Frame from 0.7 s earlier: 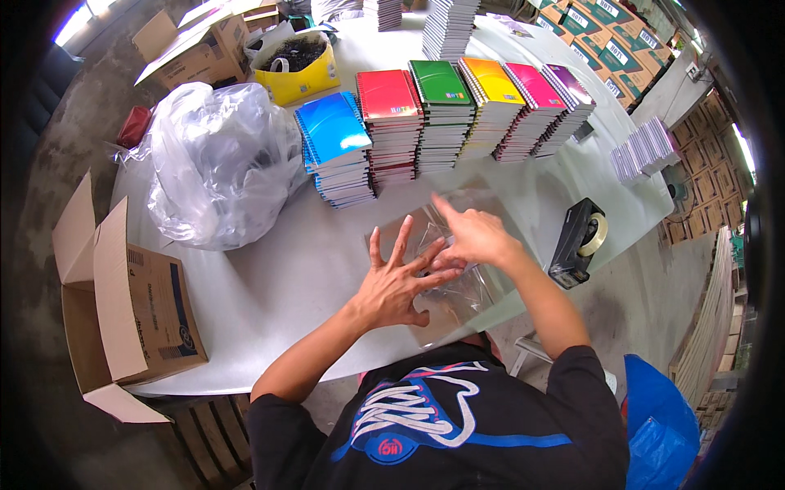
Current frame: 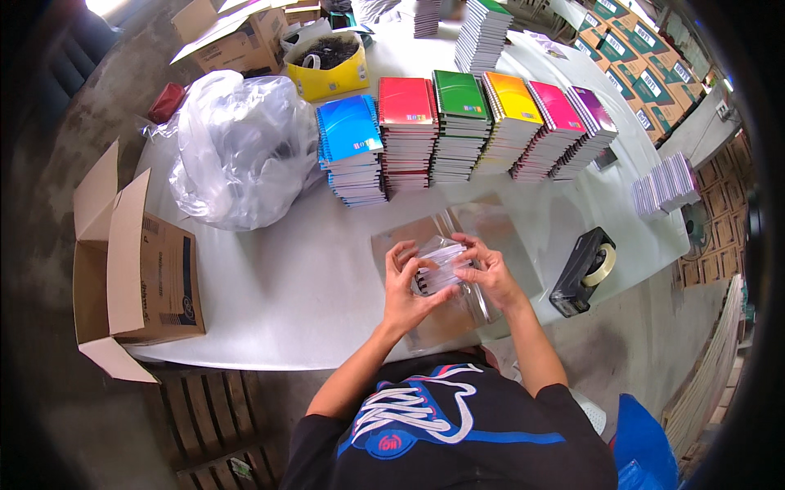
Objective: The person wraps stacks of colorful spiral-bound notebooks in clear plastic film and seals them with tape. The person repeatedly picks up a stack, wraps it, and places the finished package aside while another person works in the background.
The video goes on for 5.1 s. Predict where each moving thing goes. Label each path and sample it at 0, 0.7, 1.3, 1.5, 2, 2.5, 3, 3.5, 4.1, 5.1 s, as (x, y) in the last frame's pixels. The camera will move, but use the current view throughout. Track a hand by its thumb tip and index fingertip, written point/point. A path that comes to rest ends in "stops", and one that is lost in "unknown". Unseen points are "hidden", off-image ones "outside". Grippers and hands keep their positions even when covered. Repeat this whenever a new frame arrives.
stack of spiral notebooks wrapped in clear plastic: (440, 267) (443, 270) (445, 276) (447, 271) (447, 268) (444, 265) (447, 266) (446, 267) (453, 276) (448, 277)
left hand: (452, 286)/(434, 263) (437, 240)/(444, 235) (444, 260)/(438, 248) (446, 267)/(430, 224) (444, 285)/(450, 267) (441, 295)/(453, 280) (439, 294)/(453, 280) (441, 294)/(436, 272) (453, 295)/(462, 241) (438, 312)/(429, 293)
right hand: (458, 279)/(456, 255) (454, 265)/(446, 245) (454, 260)/(451, 248) (455, 261)/(453, 253) (474, 296)/(465, 284) (587, 289)/(579, 294) (569, 321)/(565, 321) (466, 281)/(451, 299) (422, 318)/(428, 328) (473, 310)/(476, 288)

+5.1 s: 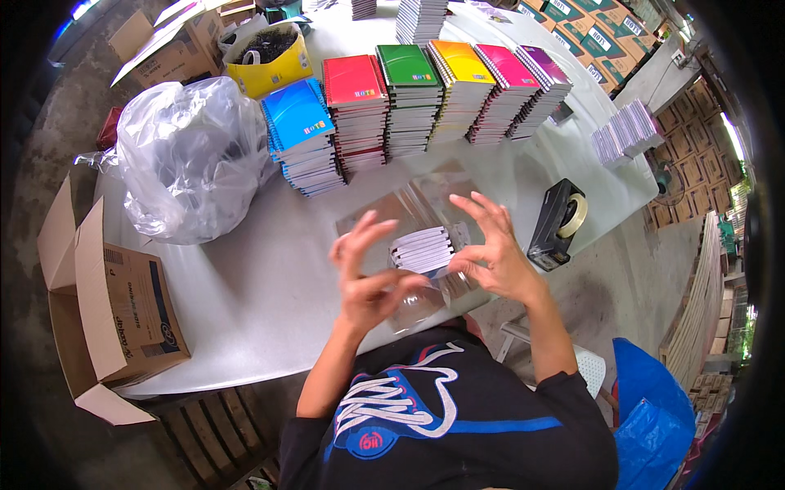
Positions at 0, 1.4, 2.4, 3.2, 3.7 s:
left hand: (419, 287)/(406, 270) (399, 301)/(429, 258) (382, 304)/(432, 260) (381, 313)/(436, 263) (421, 279)/(421, 262)
right hand: (454, 279)/(453, 257) (452, 235)/(440, 220) (566, 248)/(557, 250) (446, 251)/(441, 182) (444, 261)/(447, 253)

